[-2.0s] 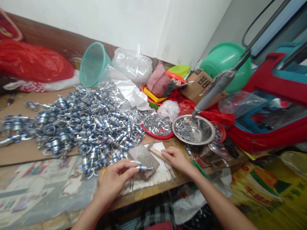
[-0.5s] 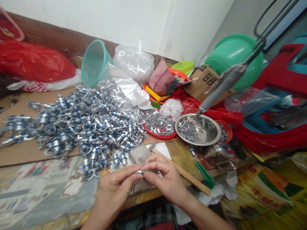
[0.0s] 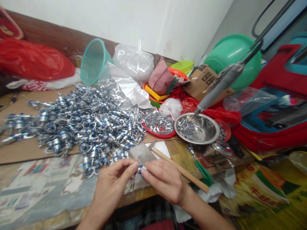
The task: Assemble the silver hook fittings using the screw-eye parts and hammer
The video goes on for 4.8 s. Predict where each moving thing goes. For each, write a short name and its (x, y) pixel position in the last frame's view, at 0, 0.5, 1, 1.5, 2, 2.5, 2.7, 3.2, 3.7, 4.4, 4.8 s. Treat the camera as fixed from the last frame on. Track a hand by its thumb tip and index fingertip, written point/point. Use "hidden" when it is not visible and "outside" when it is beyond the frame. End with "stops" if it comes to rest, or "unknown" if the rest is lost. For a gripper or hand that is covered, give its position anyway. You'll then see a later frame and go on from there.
wooden-handled hammer: (178, 168) (178, 168) (178, 168) (178, 168) (178, 168) (176, 164) (177, 166) (179, 180) (177, 167) (180, 166) (180, 166)
left hand: (137, 165)/(138, 165) (138, 168)/(140, 168) (140, 171)/(131, 153) (141, 169)/(136, 152) (140, 169)/(136, 152) (140, 169)/(135, 152) (141, 169)/(135, 151) (140, 170)/(134, 151) (138, 167)/(138, 167) (136, 167)/(138, 159) (140, 168)/(139, 152)
right hand: (150, 181)/(141, 174) (151, 182)/(139, 178) (143, 170)/(141, 168) (159, 129)/(160, 127) (143, 165)/(141, 169) (161, 149)/(157, 143) (168, 163)/(165, 158) (177, 178)/(161, 166) (167, 157)/(163, 152) (160, 128)/(157, 127) (146, 165)/(142, 165)

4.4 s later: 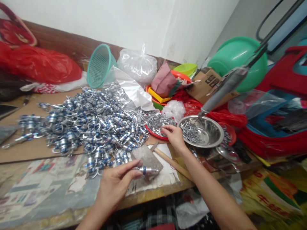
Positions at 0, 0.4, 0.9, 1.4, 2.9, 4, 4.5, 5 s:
wooden-handled hammer: (180, 169) (180, 169) (180, 169) (180, 169) (180, 169) (182, 178) (180, 166) (177, 168)
left hand: (138, 169)/(140, 160) (143, 170)/(142, 154) (139, 167)/(141, 164) (139, 168)/(137, 158) (140, 168)/(134, 157) (139, 169)/(132, 158) unknown
right hand: (163, 130)/(160, 129) (148, 167)/(144, 167) (150, 179)/(143, 174) (145, 175)/(138, 171) (139, 164)/(137, 165) (171, 177)/(158, 161) (168, 159)/(166, 149) (166, 140)/(162, 138)

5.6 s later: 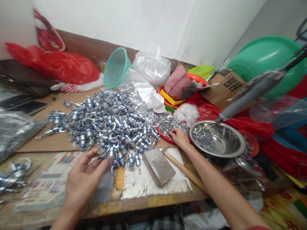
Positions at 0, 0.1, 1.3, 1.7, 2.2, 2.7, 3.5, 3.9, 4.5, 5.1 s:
silver and blue hook fitting: (108, 160) (125, 164) (155, 171) (155, 172) (154, 171) (155, 174) (152, 171) (153, 172) stops
left hand: (111, 157)/(104, 151) (131, 160)/(131, 149) (149, 164)/(151, 167) (149, 166)/(154, 171) (155, 172)/(148, 155) (156, 172)/(149, 151) (154, 174)/(150, 150) stops
right hand: (171, 132)/(170, 133) (174, 129)/(172, 128) (165, 181)/(155, 177) (165, 179)/(153, 176) (159, 171)/(157, 167) (172, 132)/(171, 130) (158, 175)/(149, 172) (159, 168)/(153, 169) (152, 164)/(151, 166) (150, 165)/(150, 168)

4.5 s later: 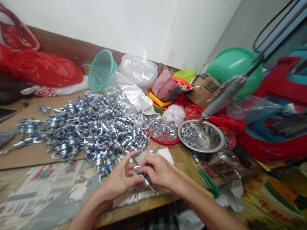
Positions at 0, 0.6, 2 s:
wooden-handled hammer: (183, 176) (183, 176) (188, 190)
right hand: (142, 167)/(141, 170) (141, 168)/(141, 172) (183, 189)/(165, 174)

